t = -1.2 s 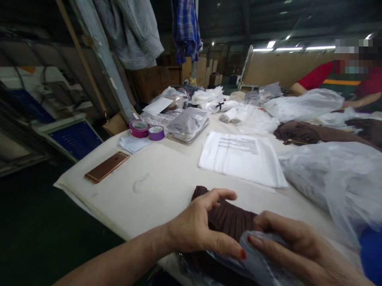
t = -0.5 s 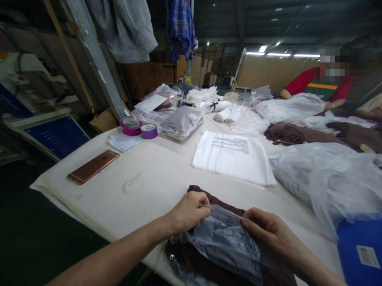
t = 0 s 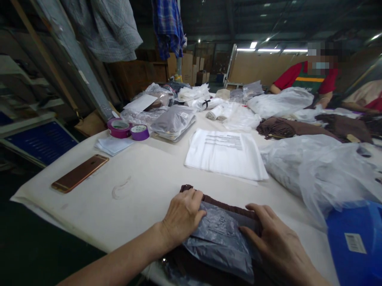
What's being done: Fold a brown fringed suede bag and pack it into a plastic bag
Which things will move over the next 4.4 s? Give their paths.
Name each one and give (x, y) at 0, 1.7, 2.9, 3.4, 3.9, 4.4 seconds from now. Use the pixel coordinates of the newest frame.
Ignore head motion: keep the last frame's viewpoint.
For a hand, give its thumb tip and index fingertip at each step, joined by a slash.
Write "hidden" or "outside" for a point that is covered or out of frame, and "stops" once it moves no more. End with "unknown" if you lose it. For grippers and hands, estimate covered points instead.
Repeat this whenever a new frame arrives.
plastic-wrapped bag strap: (220, 237) (209, 233) (216, 237) (215, 197) stops
brown cardboard hang tag: hidden hidden (206, 221) (213, 225) hidden hidden
right hand: (244, 223)/(243, 212) (220, 235)/(213, 222) (222, 236)/(214, 222) (230, 175)/(227, 174) (225, 164)/(225, 166) (225, 164)/(225, 165)

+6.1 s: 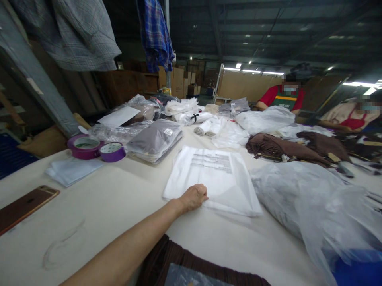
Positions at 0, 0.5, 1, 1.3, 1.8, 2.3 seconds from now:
translucent plastic bag with printed text: (211, 178) (211, 179) (211, 181) (212, 187) (214, 193) (212, 197)
left hand: (207, 199)/(205, 199) (206, 204)/(205, 204) (206, 205)/(203, 207) (205, 208)/(203, 209) (169, 200)/(173, 206) (160, 200)/(159, 205)

